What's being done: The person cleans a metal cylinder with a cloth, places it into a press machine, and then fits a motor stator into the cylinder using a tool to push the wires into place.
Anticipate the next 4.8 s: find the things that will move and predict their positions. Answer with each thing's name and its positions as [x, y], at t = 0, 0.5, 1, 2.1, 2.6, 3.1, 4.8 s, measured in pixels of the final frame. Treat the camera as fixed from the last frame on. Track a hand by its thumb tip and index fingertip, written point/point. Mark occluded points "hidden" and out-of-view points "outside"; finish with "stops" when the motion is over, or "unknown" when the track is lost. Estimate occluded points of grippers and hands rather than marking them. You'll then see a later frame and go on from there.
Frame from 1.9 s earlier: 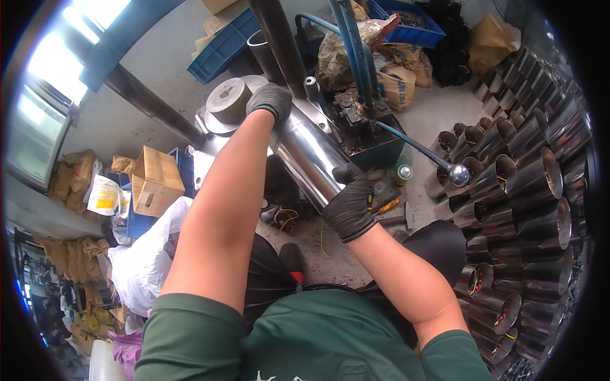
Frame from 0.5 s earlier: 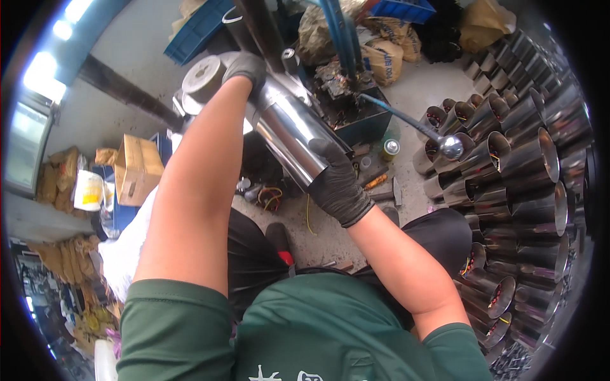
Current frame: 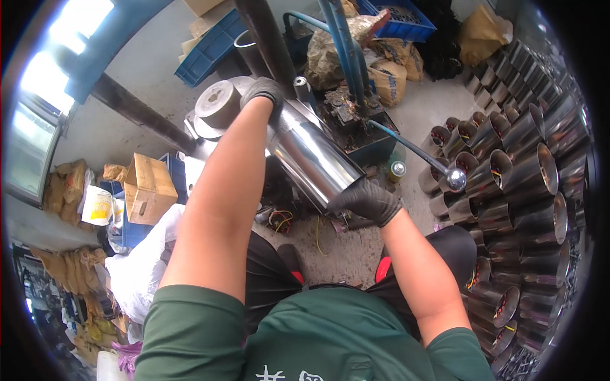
shiny steel tube housing: [316, 164] [325, 159] [333, 160] [310, 174] [304, 177] [345, 226] [575, 188]
dull gray metal cylinder die: [282, 116] [284, 118] [278, 120] [273, 132] [273, 131] [271, 131] [268, 135]
left hand: [273, 100]/[271, 95] [273, 84]/[268, 89] [263, 101]/[269, 109] [275, 102]/[267, 108] [256, 107]/[258, 99] [242, 102]/[244, 96] [241, 95]/[238, 103]
right hand: [339, 222]/[325, 204] [335, 190]/[330, 168] [342, 170]/[332, 156] [313, 159]/[292, 153] [291, 169]/[282, 153] [332, 241]/[320, 219] unknown

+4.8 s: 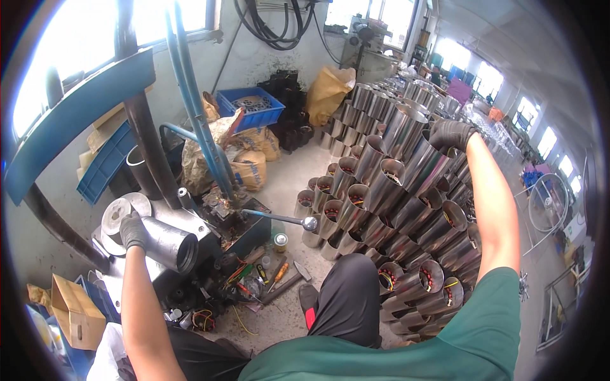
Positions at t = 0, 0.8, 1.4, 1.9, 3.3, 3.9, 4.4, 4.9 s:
dull gray metal cylinder die: [166, 244] [179, 234] [172, 243] [150, 209] [102, 201] stops
motor stator with colored wires: [201, 320] [201, 320] hidden hidden hidden hidden [194, 301] [202, 246]
left hand: [135, 211]/[133, 219] [137, 219]/[133, 214] [152, 238]/[163, 250] [132, 221]/[150, 218] [126, 227]/[134, 229] [132, 236]/[136, 241] [169, 260]/[163, 245] [219, 252]/[198, 235]
right hand: [433, 146]/[438, 146] [386, 181]/[371, 167] [176, 223]/[168, 236] [156, 225]/[143, 216] [237, 296]/[229, 295] [203, 322]/[202, 322] [202, 280]/[203, 290] [216, 224]/[219, 250]

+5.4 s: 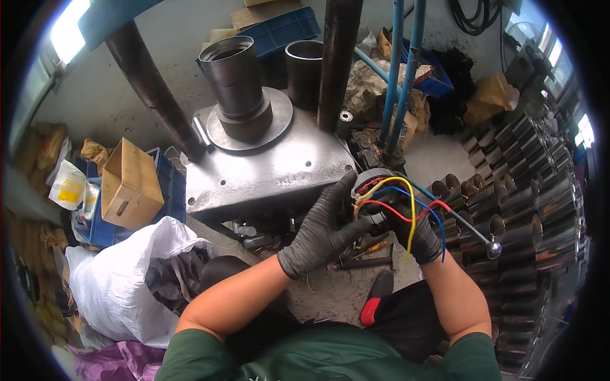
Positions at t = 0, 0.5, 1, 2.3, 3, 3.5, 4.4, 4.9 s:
motor stator with colored wires: [378, 197] [377, 201] [375, 202] [378, 204] [374, 218] [371, 221] [348, 236] [342, 239]
left hand: [363, 221]/[351, 175] [345, 203]/[354, 187] [340, 197]/[346, 181] [330, 213]/[340, 193] [364, 242]/[365, 180] [364, 248]/[368, 184] [353, 226]/[345, 196] [342, 223]/[341, 206]
right hand: [384, 202]/[374, 184] [385, 200]/[375, 184] [385, 207]/[375, 189] [390, 210]/[380, 185] [413, 188]/[377, 185] [371, 211]/[369, 200] [355, 227]/[359, 201] [349, 232]/[351, 211]

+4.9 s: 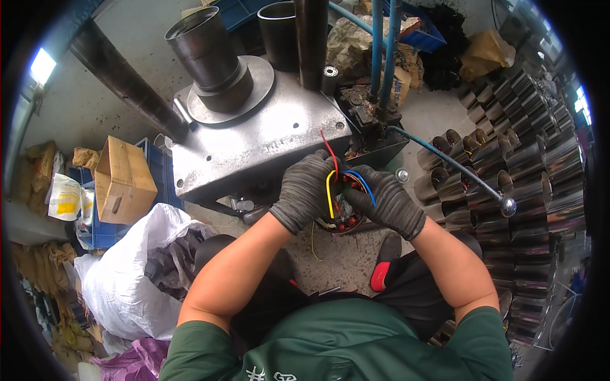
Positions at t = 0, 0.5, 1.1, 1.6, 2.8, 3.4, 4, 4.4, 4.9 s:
motor stator with colored wires: [340, 203] [356, 174] [307, 145] [258, 136] [295, 143] [305, 144] [321, 152] [305, 143] [313, 146]
thin flat metal tool: hidden hidden hidden [339, 112] [344, 154] [345, 160] [340, 163] [336, 164] [332, 163]
left hand: [338, 185]/[335, 166] [350, 195]/[338, 144] [309, 165]/[292, 141] [245, 141]/[249, 154] [280, 150]/[309, 137] [291, 154]/[314, 138] [311, 160]/[317, 147] [303, 148]/[310, 139] [309, 160]/[306, 144]
right hand: [346, 194]/[347, 172] [368, 166]/[368, 150] [352, 117]/[358, 102] [357, 137]/[342, 122] [372, 168]/[363, 159] [369, 176]/[363, 169] [351, 171]/[344, 164] [361, 185]/[348, 172] [356, 186]/[347, 174]

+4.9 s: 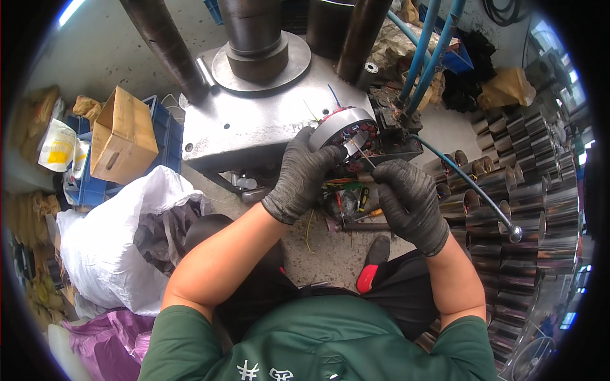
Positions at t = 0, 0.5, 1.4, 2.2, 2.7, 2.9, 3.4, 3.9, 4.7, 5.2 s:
motor stator with colored wires: [345, 136] [346, 142] [347, 142] [332, 129] [316, 123] [315, 122] [325, 125] [326, 127] [322, 122] [323, 120]
thin flat metal tool: [365, 157] [362, 163] [372, 161] [359, 149] [373, 146] [379, 145] [379, 147] [375, 147] [368, 149] [356, 162]
left hand: [339, 150]/[336, 133] [342, 156]/[338, 135] [343, 159]/[339, 142] [336, 131]/[337, 133] [304, 133]/[318, 128] [296, 127]/[315, 129] [324, 154]/[321, 133] [313, 131]/[325, 132] [318, 126]/[328, 116] [311, 128]/[324, 124]
right hand: [384, 186]/[378, 172] [387, 183]/[379, 172] [396, 189]/[389, 178] [366, 185]/[360, 168] [396, 183]/[390, 171] [403, 180]/[396, 169] [401, 173]/[394, 164] [404, 162]/[392, 155] [392, 179]/[384, 170] [382, 193]/[377, 180]

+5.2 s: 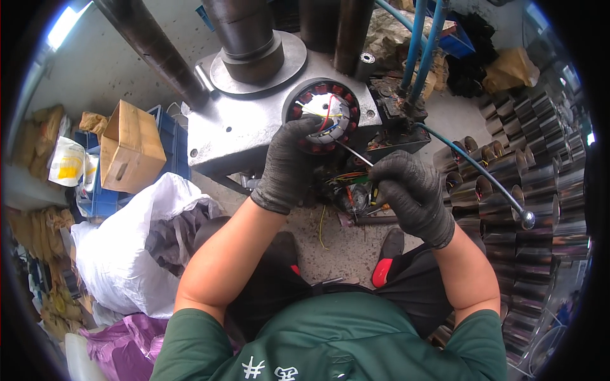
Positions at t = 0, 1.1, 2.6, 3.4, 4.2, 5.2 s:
motor stator with colored wires: [322, 115] [314, 114] [319, 112] [320, 116] [319, 117] [338, 128]
thin flat metal tool: [356, 154] [354, 152] [354, 156] [343, 152] [368, 143] [400, 132]
left hand: [310, 124]/[324, 119] [297, 129]/[318, 120] [306, 129]/[326, 116] [314, 125]/[324, 111] [300, 125]/[320, 122] [332, 128]/[353, 127]
right hand: [385, 184]/[379, 172] [378, 189]/[370, 171] [375, 195]/[369, 179] [359, 194]/[349, 174] [397, 170]/[383, 162] [422, 168]/[413, 158]

